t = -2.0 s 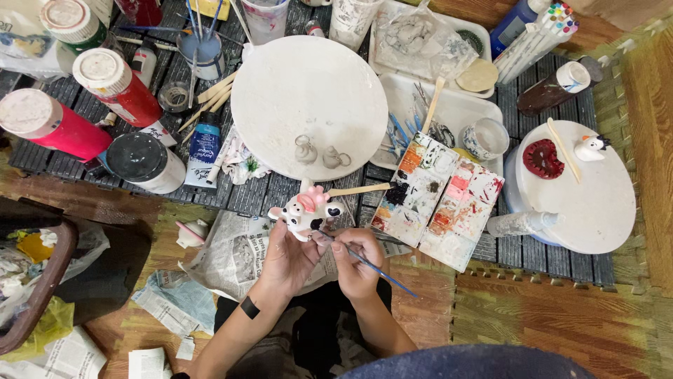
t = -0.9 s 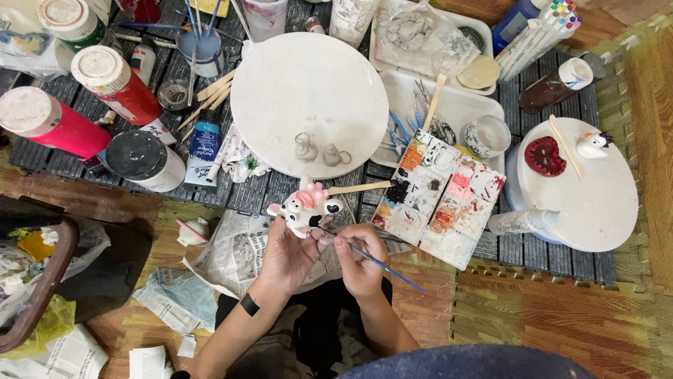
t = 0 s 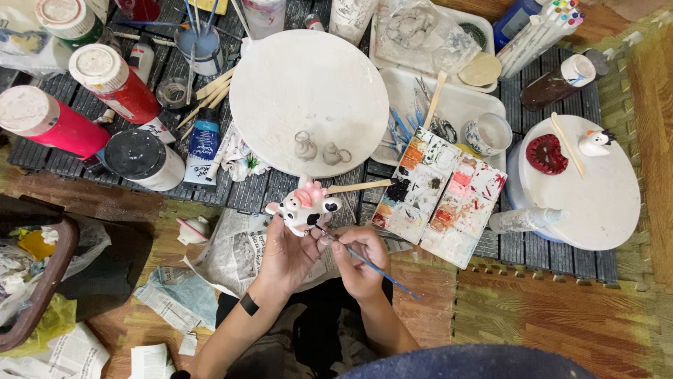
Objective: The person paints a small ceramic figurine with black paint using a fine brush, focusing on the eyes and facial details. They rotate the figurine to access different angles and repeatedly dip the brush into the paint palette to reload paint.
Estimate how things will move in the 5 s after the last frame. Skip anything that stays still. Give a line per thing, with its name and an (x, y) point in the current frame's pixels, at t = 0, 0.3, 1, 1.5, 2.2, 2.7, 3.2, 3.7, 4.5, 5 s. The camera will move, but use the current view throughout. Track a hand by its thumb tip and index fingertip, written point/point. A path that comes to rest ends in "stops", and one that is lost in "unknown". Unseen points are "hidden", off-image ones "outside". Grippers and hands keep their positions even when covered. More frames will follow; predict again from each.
white ceramic cow figurine with black spots and pink details: (304, 208) (306, 210) (305, 208) (303, 206) (298, 206) (302, 209) (319, 239) (320, 242) (318, 239) (318, 234)
fine blue-handled paintbrush: (366, 261) (366, 263) (369, 259) (404, 259) (435, 208) (435, 228) (397, 258) (401, 257) (405, 250) (408, 241)
left hand: (276, 210)/(308, 192) (277, 211)/(309, 190) (276, 209)/(309, 191) (272, 202)/(310, 189) (269, 200)/(309, 192) (276, 208)/(322, 202) (304, 263)/(320, 210) (309, 273)/(328, 224) (293, 257)/(323, 213) (288, 249)/(324, 215)
right hand: (334, 240)/(342, 234) (329, 239)/(338, 231) (331, 238)/(339, 232) (370, 234)/(372, 235) (410, 194)/(417, 196) (413, 214)/(409, 214) (381, 253)/(377, 244) (379, 252)/(373, 246) (379, 250)/(377, 245) (364, 238)/(366, 236)

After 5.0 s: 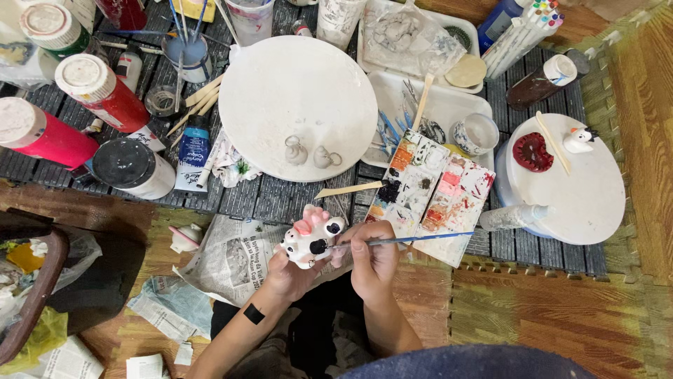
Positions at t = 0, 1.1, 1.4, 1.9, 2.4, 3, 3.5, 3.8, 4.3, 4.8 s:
white ceramic cow figurine with black spots and pink details: (311, 237) (317, 232) (317, 231) (318, 231) (318, 232) (315, 247) (311, 251) stops
fine blue-handled paintbrush: (400, 240) (405, 239) (406, 239) (409, 239) (413, 240) (397, 254) (405, 262) (406, 257) stops
left hand: (281, 253)/(316, 218) (285, 238)/(315, 224) (286, 238)/(316, 223) (288, 237)/(314, 227) (289, 243)/(314, 227) (321, 278)/(314, 227) (330, 280)/(308, 225) stops
right hand: (356, 239)/(358, 237) (359, 237)/(357, 234) (362, 235)/(361, 233) (363, 232)/(361, 233) (381, 234)/(378, 229) (380, 248)/(377, 243) (377, 257)/(378, 251) (372, 254)/(378, 249) (370, 252)/(378, 249) (370, 248)/(378, 246)

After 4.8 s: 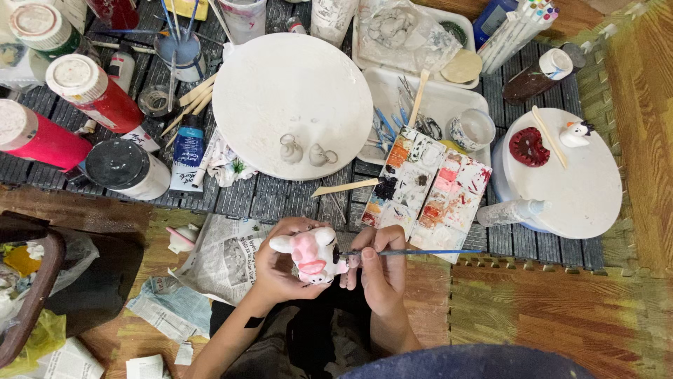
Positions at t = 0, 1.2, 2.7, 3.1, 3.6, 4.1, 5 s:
fine blue-handled paintbrush: (407, 253) (406, 247) (394, 245) (396, 243) (399, 242) stops
left hand: (329, 283)/(309, 229) (330, 284)/(308, 230) (278, 259)/(313, 224) (280, 259)/(314, 222) (281, 260)/(323, 220) stops
right hand: (368, 248)/(376, 246) (368, 242)/(376, 240) (342, 251)/(353, 245) (342, 251)/(351, 245) (345, 249)/(355, 245) (352, 243)/(361, 241) (356, 239)/(364, 237)

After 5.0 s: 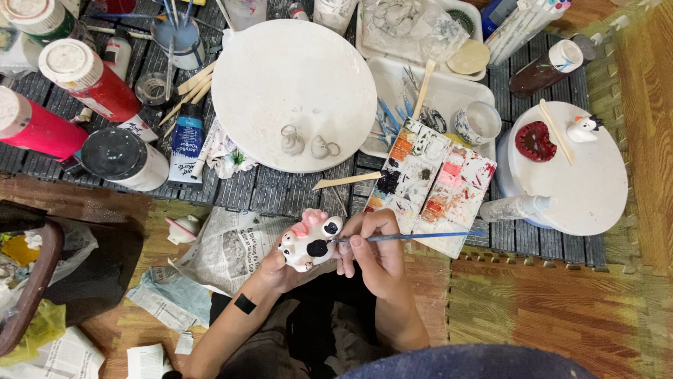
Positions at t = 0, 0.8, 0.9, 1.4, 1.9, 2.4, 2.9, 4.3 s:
white ceramic cow figurine with black spots and pink details: (308, 240) (283, 222) (281, 221) (289, 231) (294, 232) (296, 231) stops
fine blue-handled paintbrush: (405, 237) (442, 229) (441, 228) (374, 254) (379, 254) (383, 249) (384, 248) (392, 238)
left hand: (282, 257)/(323, 219) (294, 253)/(274, 202) (291, 251)/(274, 199) (263, 254)/(286, 224) (263, 248)/(292, 222) (267, 247)/(296, 220) (265, 246)/(294, 221) (305, 269)/(277, 200)
right hand: (357, 237)/(366, 235) (414, 209)/(417, 207) (411, 209)/(413, 204) (332, 253)/(339, 245) (333, 247)/(347, 242) (334, 244)/(346, 237) (334, 244)/(346, 237) (381, 235)/(377, 234)

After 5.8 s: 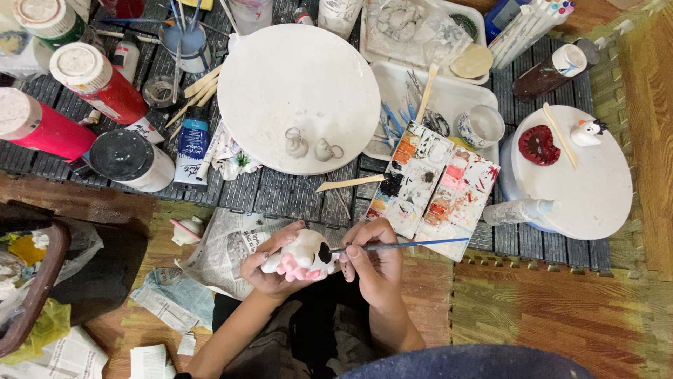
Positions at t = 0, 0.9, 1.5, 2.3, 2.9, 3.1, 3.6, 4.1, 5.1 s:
white ceramic cow figurine with black spots and pink details: (303, 256) (305, 257) (306, 257) (306, 258) (305, 245) (310, 238) (290, 215) (278, 208) (281, 211)
fine blue-handled paintbrush: (399, 245) (402, 243) (403, 242) (402, 242) (419, 244) (415, 240) (425, 223) (399, 228) (434, 230)
left hand: (324, 272)/(268, 252) (329, 273)/(270, 256) (330, 273)/(270, 255) (328, 276)/(273, 253) (325, 264)/(268, 231) (328, 267)/(278, 210) (280, 242)/(280, 185) (249, 207)/(298, 198) (250, 213)/(308, 205)
right hand: (351, 244)/(360, 242) (355, 239)/(363, 237) (358, 237)/(365, 235) (357, 240)/(362, 237) (383, 238)/(385, 235) (379, 238)/(383, 232) (387, 206)/(391, 204) (366, 220)/(370, 218) (393, 201)/(393, 206)

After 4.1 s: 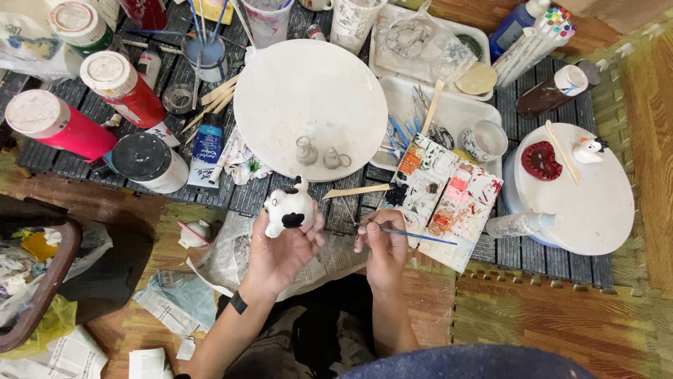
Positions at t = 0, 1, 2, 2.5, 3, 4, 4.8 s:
white ceramic cow figurine with black spots and pink details: (288, 210) (291, 213) (289, 211) (301, 222) (306, 221) stops
fine blue-handled paintbrush: (405, 234) (439, 237) (445, 222) (373, 254) (379, 251) stops
left hand: (261, 208)/(307, 201) (262, 213)/(317, 208) (264, 214)/(306, 207) (275, 224)/(321, 217) (282, 224)/(326, 218) stops
right hand: (372, 224)/(376, 223) (399, 208)/(399, 212) (425, 201)/(422, 204) (342, 243)/(352, 237) (342, 238)/(354, 230) stops

